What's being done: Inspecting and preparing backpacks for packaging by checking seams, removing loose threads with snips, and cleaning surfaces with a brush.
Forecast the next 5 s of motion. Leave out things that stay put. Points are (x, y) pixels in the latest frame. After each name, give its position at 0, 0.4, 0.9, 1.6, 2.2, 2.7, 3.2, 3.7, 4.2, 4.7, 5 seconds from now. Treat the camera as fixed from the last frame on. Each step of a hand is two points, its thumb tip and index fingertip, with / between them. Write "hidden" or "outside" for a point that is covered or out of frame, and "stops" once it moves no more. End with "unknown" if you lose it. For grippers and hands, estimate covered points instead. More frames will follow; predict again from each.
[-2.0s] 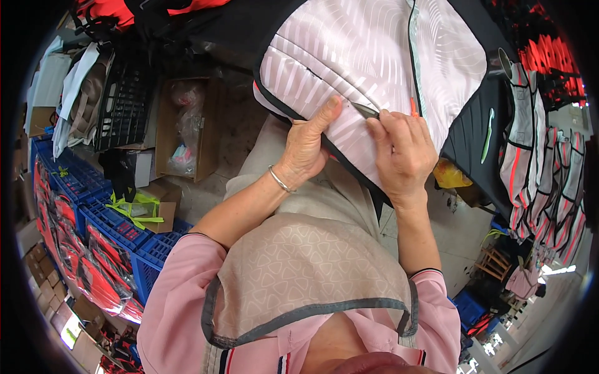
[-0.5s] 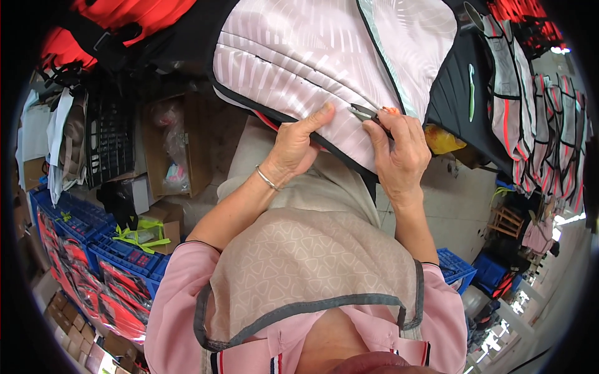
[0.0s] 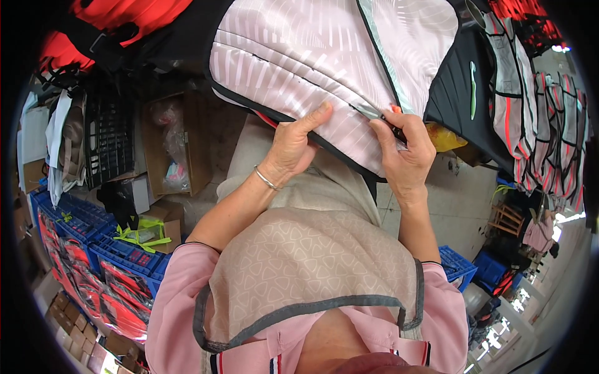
pink patterned backpack with black trim: (337, 49) (336, 48) (334, 45) (316, 46) (316, 46) (317, 48) (307, 41) (309, 45) (320, 32) (320, 39) (316, 58)
thread snips with orange cord: (373, 115) (369, 113) (363, 109) (359, 119) (359, 119) (358, 118) (431, 74) (456, 88) (462, 71) stops
left hand: (327, 104)/(332, 99) (325, 104)/(332, 98) (318, 101)/(323, 94) (323, 109)/(318, 93) (323, 107)/(323, 97) (320, 107)/(320, 97) (294, 108)/(296, 106) (289, 111)/(289, 108) (293, 124)/(300, 97) (252, 94)/(296, 88) (229, 106)/(263, 105)
right hand: (371, 124)/(387, 120) (366, 123)/(381, 117) (362, 113)/(376, 108) (355, 125)/(371, 116) (354, 126)/(369, 121) (356, 125)/(373, 120) (428, 67)/(436, 66) (459, 44)/(470, 43) (232, 189)/(220, 171) (341, 203)/(324, 175) (379, 46)/(386, 20)

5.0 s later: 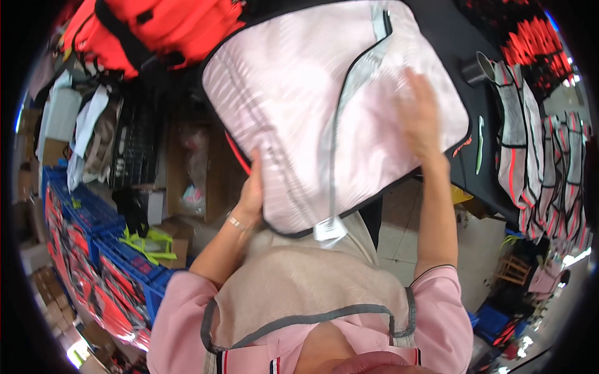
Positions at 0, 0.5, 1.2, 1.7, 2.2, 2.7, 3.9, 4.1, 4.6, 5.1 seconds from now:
pink patterned backpack with black trim: (332, 112) (315, 102) (352, 87) (352, 87) (341, 94) (329, 98) (325, 111) (332, 117) (324, 127) (322, 138)
green and white toothbrush: (480, 145) (480, 145) (493, 71) (491, 73) (488, 82) (424, 32) (350, 86) (346, 106) (345, 96) (355, 179)
left hand: (253, 150)/(281, 151) (230, 171)/(244, 170) (291, 99)/(291, 108) (329, 50)/(351, 51) (328, 32)/(344, 36) (322, 10)/outside (289, 33)/(280, 27) (277, 39)/(273, 19) (301, 73)/(306, 74) (310, 100)/(321, 101)
right hand: (387, 105)/(395, 80) (481, 132)/(484, 131) (500, 76)/(500, 77) (499, 75)/(498, 76) (493, 88)/(493, 87) (428, 55)/(428, 48) (361, 104)/(359, 101) (356, 131)/(354, 121) (351, 131)/(354, 115) (376, 208)/(372, 188)

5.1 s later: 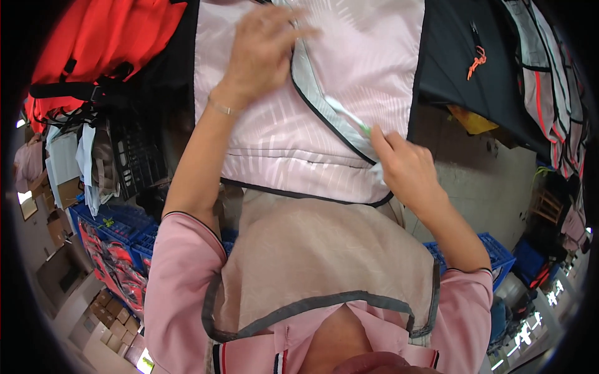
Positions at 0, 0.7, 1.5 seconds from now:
pink patterned backpack with black trim: (307, 84) (306, 95) (280, 53)
green and white toothbrush: (358, 122) (385, 145) (471, 35)
left hand: (281, 46)/(293, 43) (292, 116)/(300, 118) (270, 167)/(282, 152)
right hand: (390, 153)/(381, 130) (424, 171)/(407, 148) (463, 57)/(473, 55)

